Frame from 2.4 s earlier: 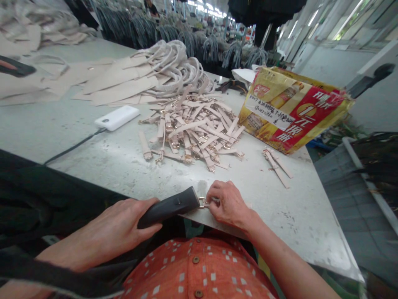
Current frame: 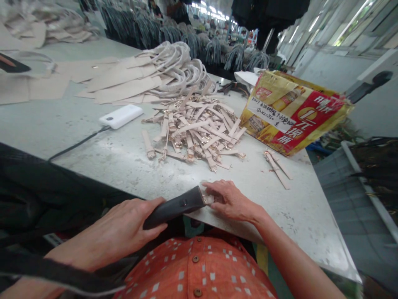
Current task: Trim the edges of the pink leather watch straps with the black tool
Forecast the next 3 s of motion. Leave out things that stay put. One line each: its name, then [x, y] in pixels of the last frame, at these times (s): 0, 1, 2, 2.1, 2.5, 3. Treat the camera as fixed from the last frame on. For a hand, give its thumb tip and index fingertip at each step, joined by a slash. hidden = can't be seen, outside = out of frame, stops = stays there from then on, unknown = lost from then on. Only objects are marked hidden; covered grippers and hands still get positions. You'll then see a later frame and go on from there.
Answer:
black electric trimmer: hidden [178, 204] [194, 206] [196, 205] [201, 199] [201, 196]
pink leather strap with buckle: [213, 199] [217, 201] [225, 201] [227, 200] stops
right hand: [213, 206]/[199, 189] [216, 206]/[211, 203] [218, 206]/[214, 197] [219, 206]/[213, 188] [222, 205]/[214, 180] [225, 204]/[214, 181]

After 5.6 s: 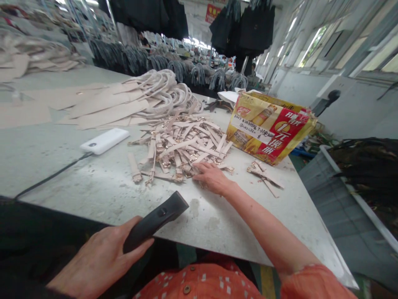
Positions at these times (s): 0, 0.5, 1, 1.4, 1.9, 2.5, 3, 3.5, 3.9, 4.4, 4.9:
black electric trimmer: hidden [150, 226] [164, 225] [174, 226] [174, 224] [159, 230] [171, 233] [173, 229] [175, 228] [175, 228] [171, 223]
pink leather strap with buckle: [199, 170] [204, 190] [210, 214] [211, 217] [216, 215] [203, 225] [208, 222] [207, 221] [208, 222] stops
right hand: [200, 182]/[192, 182] [201, 196]/[198, 193] [211, 220]/[204, 215] [208, 222]/[204, 219] [210, 218]/[210, 215] [203, 229]/[193, 222] [205, 225]/[204, 224] [204, 223]/[202, 225] [207, 219]/[205, 224] [203, 210]/[202, 208] [210, 224]/[206, 221]

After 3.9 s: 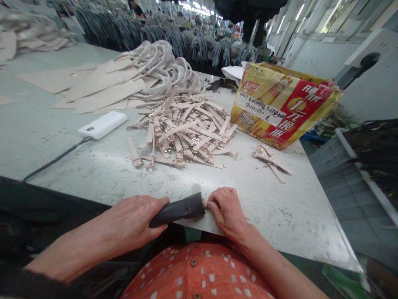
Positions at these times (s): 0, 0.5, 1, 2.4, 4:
black electric trimmer: [177, 210] [177, 210] [173, 206] [193, 209] [193, 202]
pink leather strap with buckle: [210, 205] [211, 206] [212, 204] [219, 207] [219, 207]
left hand: [160, 225]/[165, 216] [159, 224]/[165, 214] [160, 219]/[163, 209] [175, 220]/[178, 215] [184, 223]/[177, 213]
right hand: [209, 203]/[207, 207] [205, 194]/[203, 192] [212, 208]/[208, 204] [221, 209]/[210, 186] [219, 212]/[219, 200]

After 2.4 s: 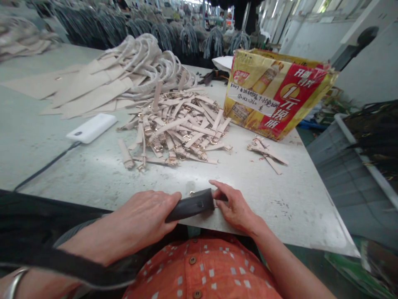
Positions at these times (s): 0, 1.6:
left hand: [170, 218]/[173, 214] [180, 221]/[172, 211]
right hand: [218, 204]/[205, 182] [216, 207]/[216, 196]

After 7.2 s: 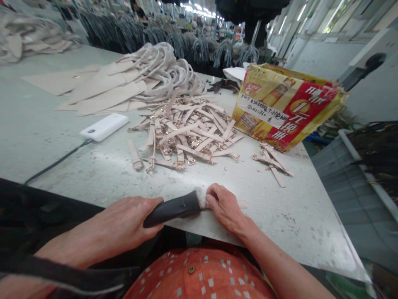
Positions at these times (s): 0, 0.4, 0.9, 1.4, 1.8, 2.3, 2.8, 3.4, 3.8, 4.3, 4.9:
black electric trimmer: [173, 208] [182, 203] [172, 206] [176, 197] [171, 208] [173, 213] [183, 208] [188, 219] [184, 206] [195, 205] [193, 206]
pink leather strap with buckle: [213, 206] [216, 204] [212, 204] [214, 206] [209, 211] [216, 208] [219, 208] [222, 207] [222, 206] [227, 203] [226, 202]
left hand: [162, 224]/[161, 221] [168, 218]/[166, 220] [160, 221]/[159, 219] [166, 211]/[163, 211] [161, 224]/[157, 225] [160, 228]/[159, 225] [172, 224]/[170, 221] [173, 233]/[172, 234] [170, 221]/[167, 219] [182, 218]/[179, 217] [179, 220]/[176, 220]
right hand: [207, 197]/[207, 201] [211, 208]/[205, 200] [209, 207]/[206, 205] [213, 207]/[208, 204] [210, 209]/[206, 213] [214, 212]/[211, 207] [214, 213]/[211, 206] [216, 208]/[205, 193] [215, 206]/[206, 183] [219, 206]/[208, 181] [219, 207]/[209, 181]

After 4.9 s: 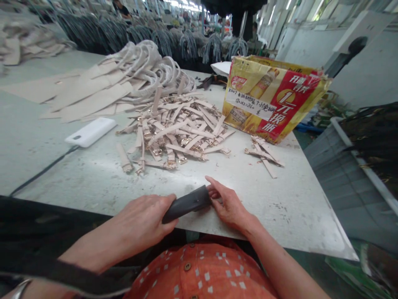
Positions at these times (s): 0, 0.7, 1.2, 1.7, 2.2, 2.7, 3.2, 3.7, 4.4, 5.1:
black electric trimmer: [186, 204] [181, 206] [164, 201] [161, 205] [162, 209] [162, 212] [168, 215] [178, 206] stops
pink leather strap with buckle: [214, 197] [216, 200] [213, 191] [262, 144] stops
pink leather strap with buckle: hidden hidden hidden hidden [220, 168] [206, 191] [207, 199] [210, 197] [207, 198] [211, 197]
left hand: [172, 219]/[170, 219] [168, 221]/[168, 221] [158, 209]/[156, 212] [153, 216]/[152, 221] [155, 221]/[154, 223] [155, 225]/[152, 227] [156, 229]/[153, 230] [166, 221]/[164, 224] [165, 218]/[163, 221] [163, 221]/[161, 225]
right hand: [214, 203]/[201, 179] [213, 208]/[200, 179] [217, 195]/[208, 177] [230, 142]/[235, 134] [220, 178]/[220, 180] [211, 193]/[205, 190] [206, 204]/[201, 202] [206, 205]/[200, 203] [207, 204]/[198, 205] [209, 202]/[205, 200]

